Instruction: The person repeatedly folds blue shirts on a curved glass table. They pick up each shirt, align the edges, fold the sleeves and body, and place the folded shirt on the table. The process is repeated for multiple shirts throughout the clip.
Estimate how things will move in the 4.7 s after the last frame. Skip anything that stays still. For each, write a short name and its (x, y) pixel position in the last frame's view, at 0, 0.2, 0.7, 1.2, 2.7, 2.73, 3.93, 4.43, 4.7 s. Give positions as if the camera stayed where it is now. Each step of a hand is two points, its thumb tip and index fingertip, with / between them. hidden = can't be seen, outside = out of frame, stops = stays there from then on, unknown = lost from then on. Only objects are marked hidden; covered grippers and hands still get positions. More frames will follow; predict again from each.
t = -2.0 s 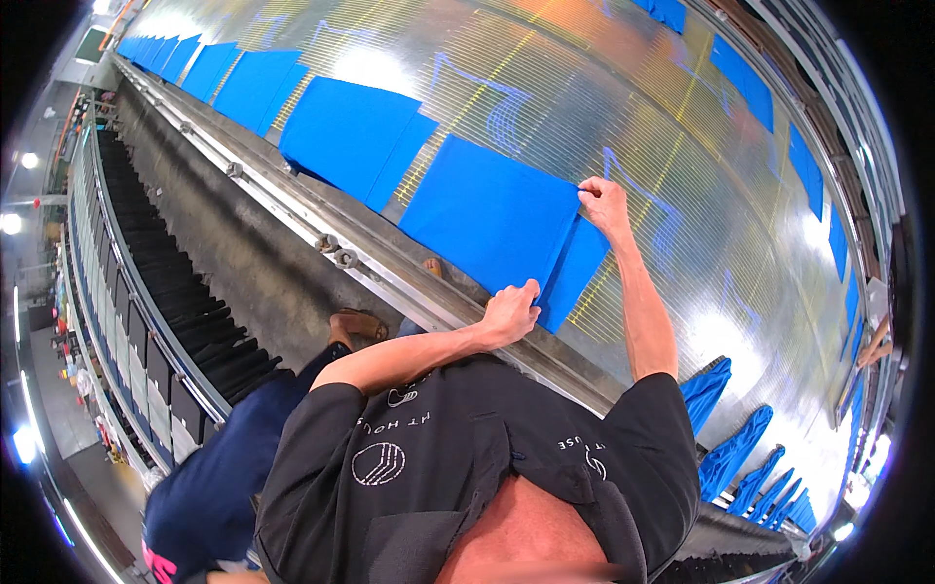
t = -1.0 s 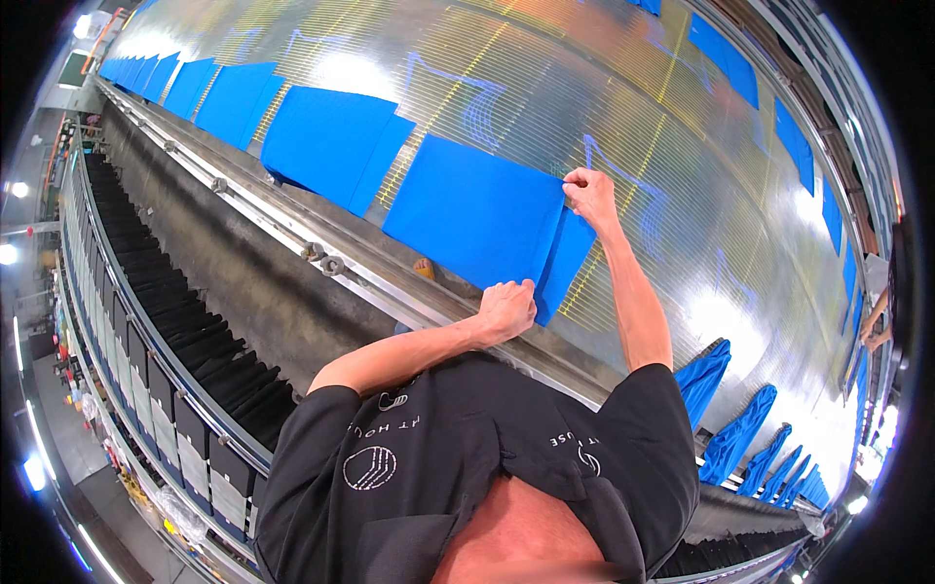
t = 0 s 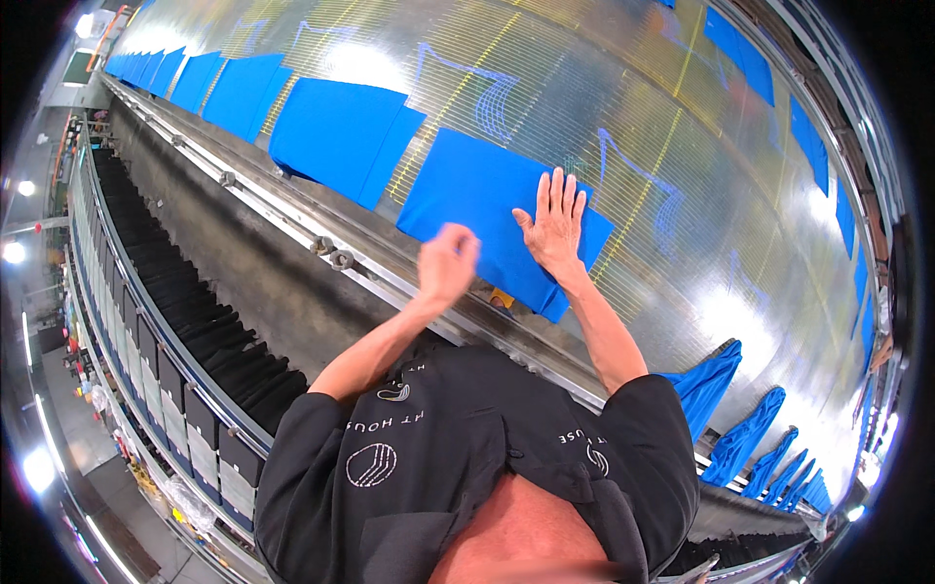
blue shirt: (706, 385) (706, 385) (706, 385) (706, 385) (728, 468) (732, 471) (710, 479) (720, 437) (724, 441)
left hand: (473, 239)/(470, 236) (427, 218)/(411, 187) (460, 191)/(449, 150) (461, 188)/(451, 148) (649, 369)/(658, 357) (650, 369)/(659, 358) (635, 263)/(627, 263) (563, 334)/(532, 312) (571, 321)/(566, 319)
right hand: (517, 207)/(549, 171) (516, 213)/(545, 178) (484, 268)/(507, 229) (500, 323)/(514, 304) (650, 407)/(650, 408) (652, 407)/(653, 408) (759, 418)/(754, 415) (702, 406)/(699, 403) (696, 413)/(695, 410)

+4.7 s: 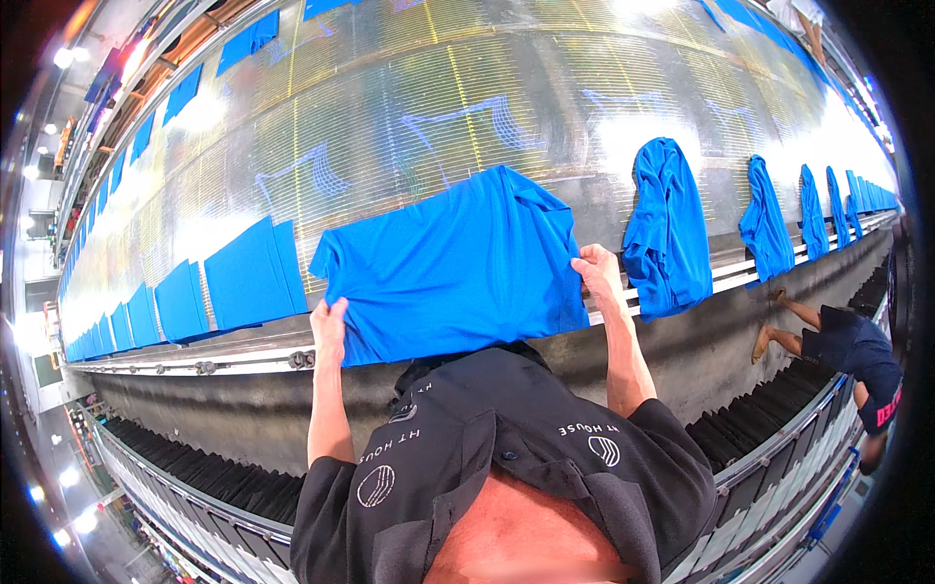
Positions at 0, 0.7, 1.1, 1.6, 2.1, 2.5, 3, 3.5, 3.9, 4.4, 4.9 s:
blue shirt: (453, 270) (415, 281) (416, 287) (387, 299) (381, 242) (382, 261) (385, 265) (385, 265) (386, 267) (388, 266) (379, 262)
left hand: (342, 299)/(345, 300) (314, 261)/(323, 258) (303, 275)/(306, 270) (258, 264)/(267, 258) (258, 238)/(268, 232) (266, 262)/(274, 260) (269, 270)/(277, 267) (269, 276)/(276, 272) (271, 278)/(276, 275) (301, 262)/(265, 247) (474, 232)/(463, 188)
right hand: (572, 260)/(573, 258) (543, 235)/(546, 241) (549, 256)/(551, 254) (542, 244)/(545, 249) (498, 205)/(501, 208) (488, 241)/(491, 247) (489, 257)/(491, 262) (488, 257)/(491, 264) (489, 261)/(492, 267) stops

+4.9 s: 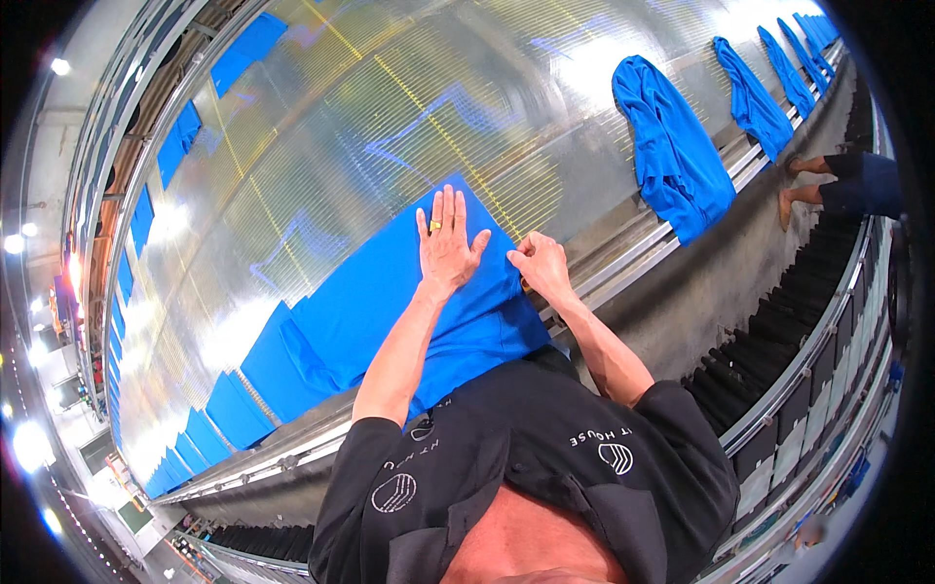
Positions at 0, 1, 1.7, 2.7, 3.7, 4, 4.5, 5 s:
blue shirt: (409, 299) (409, 297) (421, 302) (410, 300) (407, 298) (388, 303) (384, 315) (415, 283)
left hand: (488, 230)/(457, 192) (497, 252)/(482, 213) (372, 415)/(369, 421) (397, 363)/(381, 352) (383, 369)/(374, 367) (361, 380)/(355, 380) (359, 369)/(347, 374) (424, 312)/(409, 307)
right hand: (512, 253)/(525, 256) (507, 256)/(515, 258) (556, 347)/(557, 343) (479, 315)/(493, 302) (483, 314)/(490, 293) (442, 302)/(446, 282) (309, 330)/(300, 334) (359, 239)/(353, 245)

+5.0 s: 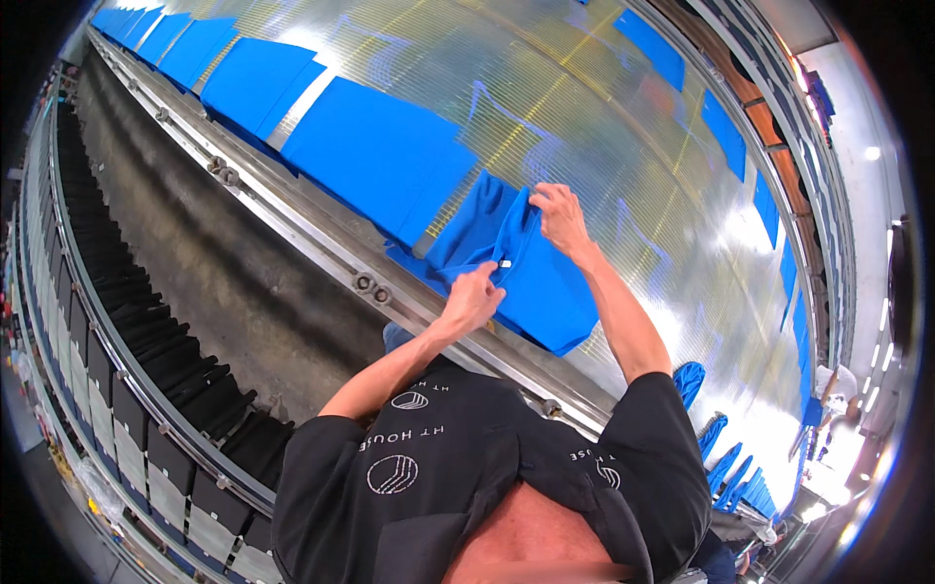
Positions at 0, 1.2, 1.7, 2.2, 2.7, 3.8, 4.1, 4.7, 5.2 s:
left hand: (497, 289)/(491, 270) (460, 282)/(458, 274) (469, 292)/(468, 293) (523, 326)/(518, 314) (523, 326)/(519, 323) (546, 334)/(543, 322) (549, 335)/(545, 322) (494, 244)/(488, 205) (501, 220)/(487, 178)
right hand: (542, 204)/(533, 198) (559, 225)/(555, 223) (559, 221)/(554, 220) (586, 231)/(581, 227) (561, 232)/(564, 234) (593, 245)/(595, 237) (569, 255)/(593, 230) (551, 272)/(577, 242) (535, 271)/(565, 236)

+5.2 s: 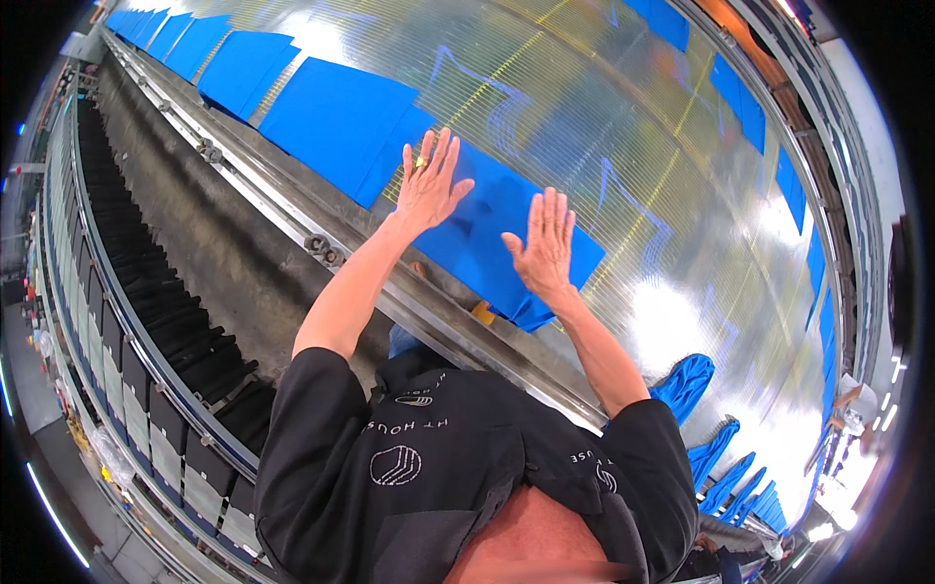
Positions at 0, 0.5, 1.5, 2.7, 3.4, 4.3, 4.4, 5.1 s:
left hand: (468, 183)/(453, 140) (491, 231)/(489, 190) (518, 290)/(520, 256) (516, 307)/(511, 304) (519, 311)/(514, 308) (534, 317)/(529, 313) (534, 317)/(529, 313) (529, 310)/(523, 308)
right hand: (506, 237)/(540, 199) (483, 322)/(485, 299) (549, 349)/(546, 342) (569, 217)/(571, 214) (585, 205)/(583, 205) (592, 213)/(591, 213) (591, 214)/(590, 213) (578, 209)/(589, 197)

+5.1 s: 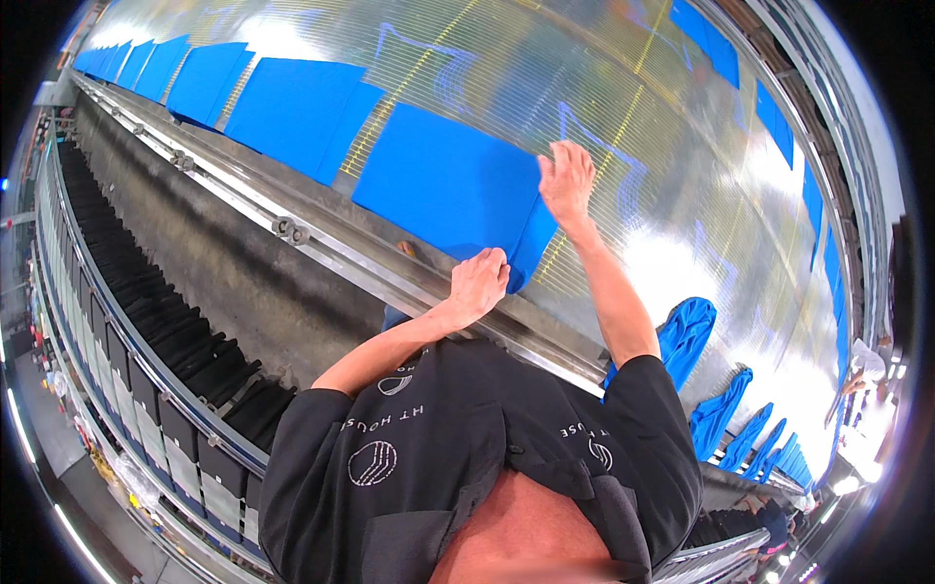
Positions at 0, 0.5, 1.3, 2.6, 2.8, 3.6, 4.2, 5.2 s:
blue shirt: (453, 190) (460, 193) (462, 190) (464, 191) (469, 191) (469, 191) hidden (649, 445)
blue shirt: (684, 339) (684, 339) (684, 339) (684, 339) (684, 339) (684, 339) (705, 425) (744, 550)
left hand: (505, 267)/(499, 265) (482, 230)/(483, 203) (528, 237)/(543, 206) (509, 305)/(534, 271) (500, 281)/(506, 236) (409, 178)/(391, 141) (603, 334)/(618, 307) (590, 326)/(589, 319)
right hand: (541, 157)/(551, 144) (518, 200)/(528, 178) (504, 294)/(502, 290) (514, 312)/(511, 315) (532, 304)/(531, 306) (473, 216)/(502, 184) (618, 377)/(626, 376) (682, 456)/(678, 457)

